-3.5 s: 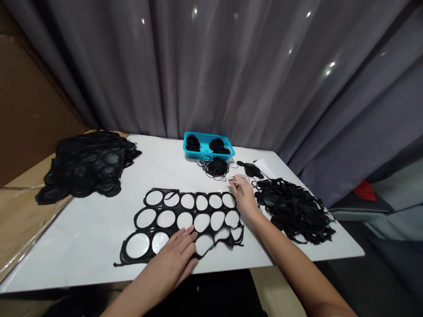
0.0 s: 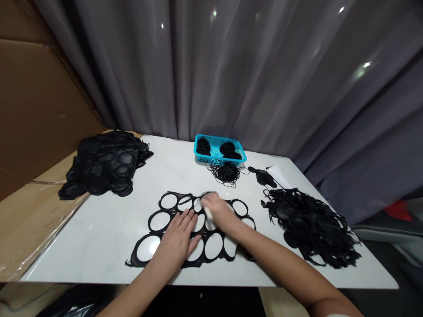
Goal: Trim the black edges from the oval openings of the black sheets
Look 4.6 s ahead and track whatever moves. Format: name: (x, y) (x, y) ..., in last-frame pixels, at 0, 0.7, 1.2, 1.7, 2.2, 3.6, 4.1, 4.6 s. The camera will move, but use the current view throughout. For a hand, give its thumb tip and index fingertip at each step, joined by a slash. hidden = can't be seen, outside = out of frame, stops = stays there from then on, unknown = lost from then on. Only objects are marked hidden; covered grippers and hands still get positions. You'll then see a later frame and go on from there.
white pen-shaped trimming tool: (208, 212) (203, 188) (196, 201) (218, 175) (212, 201) (221, 202) (213, 252) (207, 269)
black sheet with open oval holes: (200, 229) (190, 233) (189, 235) (192, 234) (194, 232) (192, 234) (197, 236) (196, 236)
bunch of thin black rings: hidden (187, 202) (191, 199) (216, 172) (200, 206) (206, 211) (204, 244) (194, 249)
left hand: (198, 234)/(199, 217) (184, 230)/(182, 216) (183, 232)/(182, 215) (183, 231)/(181, 214) (191, 251)/(194, 234) (186, 269)/(189, 256) (188, 288)/(193, 265) (184, 287)/(194, 265)
right hand: (207, 203)/(206, 207) (186, 197)/(193, 199) (184, 208)/(187, 211) (214, 172)/(214, 178) (197, 210)/(204, 212) (205, 210)/(213, 210) (195, 260)/(203, 266) (202, 250)/(200, 257)

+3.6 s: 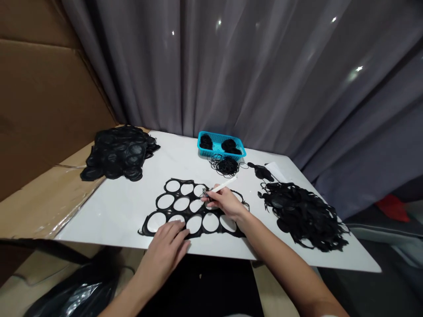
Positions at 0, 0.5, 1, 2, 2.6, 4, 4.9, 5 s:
white pen-shaped trimming tool: (219, 187) (211, 227) (205, 241) (194, 212) (206, 211) (186, 253) (176, 221) (176, 222)
black sheet with open oval holes: (193, 212) (197, 215) (197, 214) (196, 215) (199, 219) stops
bunch of thin black rings: (206, 194) (204, 221) (195, 225) (179, 223) (189, 221) (179, 224) (167, 218) (168, 218)
left hand: (188, 240)/(191, 231) (189, 257)/(194, 238) (185, 256)/(194, 238) (170, 259)/(176, 244) (173, 215)/(172, 223) (170, 256)/(176, 240) (161, 262)/(167, 245) (161, 261)/(167, 244)
right hand: (205, 192)/(212, 194) (195, 233)/(202, 239) (202, 226)/(200, 231) (173, 227)/(185, 226) (193, 217)/(198, 214) (176, 241)/(175, 245) (161, 235)/(166, 236) (160, 235)/(165, 237)

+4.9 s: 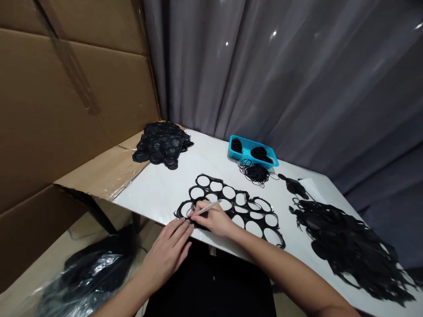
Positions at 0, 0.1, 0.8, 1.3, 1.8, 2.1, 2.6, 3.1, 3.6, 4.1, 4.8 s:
white pen-shaped trimming tool: (206, 209) (206, 210) (224, 163) (211, 189) (210, 192) (208, 195) (233, 157) (235, 172) (225, 195) (223, 202) (234, 167)
black sheet with open oval holes: (229, 210) (230, 210) (220, 210) (227, 209) (227, 211) (227, 213) (228, 208) (226, 207) (225, 207) (225, 207) (230, 208)
bunch of thin black rings: (199, 203) (199, 204) (215, 164) (199, 190) (198, 191) (198, 191) (223, 161) (220, 175) (215, 191) (215, 193) (224, 171)
left hand: (189, 242)/(196, 228) (189, 241)/(196, 227) (184, 239)/(192, 228) (200, 220)/(201, 204) (197, 221)/(198, 210) (198, 223)/(200, 206) (198, 219)/(196, 211) (206, 211)/(210, 208) (207, 221)/(209, 207) (206, 222)/(209, 208) (212, 203)/(208, 189)
right hand: (191, 217)/(196, 219) (190, 217)/(195, 220) (214, 164)/(217, 168) (199, 196)/(204, 197) (197, 199)/(201, 200) (197, 200)/(201, 202) (220, 161)/(224, 164) (223, 172)/(226, 174) (212, 203)/(218, 203) (210, 207)/(213, 211) (219, 170)/(225, 173)

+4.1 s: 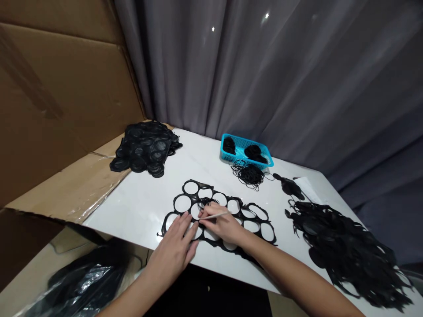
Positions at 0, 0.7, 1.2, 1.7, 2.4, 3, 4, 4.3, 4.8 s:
white pen-shaped trimming tool: (215, 215) (227, 173) (207, 187) (207, 188) (267, 165) (282, 195) (268, 227) (273, 234) (271, 192)
black sheet with open oval holes: (217, 222) (222, 222) (217, 220) (216, 220) (221, 215) (232, 206) (235, 198) stops
bunch of thin black rings: (206, 205) (215, 178) (200, 184) (201, 184) (244, 170) (263, 196) (230, 213) (229, 214) (233, 206)
left hand: (197, 240)/(199, 223) (203, 217)/(198, 200) (200, 217)/(197, 203) (200, 218)/(198, 203) (198, 216)/(198, 202) (199, 198)/(199, 196) (233, 193)/(237, 198) (232, 190)/(240, 197) (248, 220)/(250, 213)
right hand: (200, 222)/(203, 226) (209, 179)/(217, 181) (194, 195)/(199, 195) (194, 194)/(198, 196) (247, 163)/(253, 167) (268, 193)/(270, 195) (248, 246)/(252, 244) (247, 261)/(255, 258) (262, 189)/(258, 194)

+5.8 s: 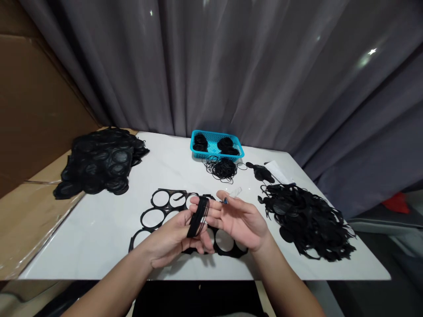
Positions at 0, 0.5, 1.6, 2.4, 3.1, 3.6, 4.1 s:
white pen-shaped trimming tool: (233, 195) (239, 198) (235, 141) (251, 144) (365, 191) (352, 207) (249, 213)
black sheet with open oval holes: (186, 218) (186, 218) (196, 224) (196, 224) (308, 209) (308, 212) hidden
black sheet with film-covered ovals: (100, 162) (100, 162) (100, 162) (100, 162) (92, 160) (94, 163) (104, 167)
bunch of thin black rings: (199, 217) (199, 222) (226, 153) (226, 151) (230, 150) stops
left hand: (211, 223)/(207, 226) (210, 226)/(207, 230) (158, 217)/(161, 212) (168, 229)/(164, 234) (126, 166)/(124, 160) (125, 190)/(121, 183) (151, 173)/(147, 181)
right hand: (226, 197)/(225, 201) (237, 202)/(233, 208) (230, 149)/(230, 150) (232, 154)/(234, 157) (327, 192)/(331, 198) (335, 205)/(337, 207) (228, 195)/(221, 205)

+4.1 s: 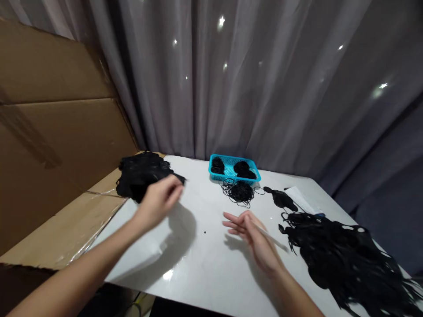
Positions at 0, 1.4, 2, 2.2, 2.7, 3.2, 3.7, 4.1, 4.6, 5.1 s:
white pen-shaped trimming tool: (268, 235) (394, 287) (267, 216) (263, 213) (299, 227) (290, 231) (287, 237) (286, 238) (282, 212) (280, 213)
black sheet with film-covered ovals: (149, 181) (256, 301) (222, 237) (221, 234) (221, 230) stops
right hand: (246, 214)/(240, 225) (311, 240)/(349, 250) (252, 208)/(268, 211) (251, 205)/(266, 208) (277, 219)/(270, 227) (272, 237)/(274, 240) (271, 238)/(275, 242) (279, 229)/(279, 233) (267, 213)/(268, 217) (264, 215)/(269, 220)

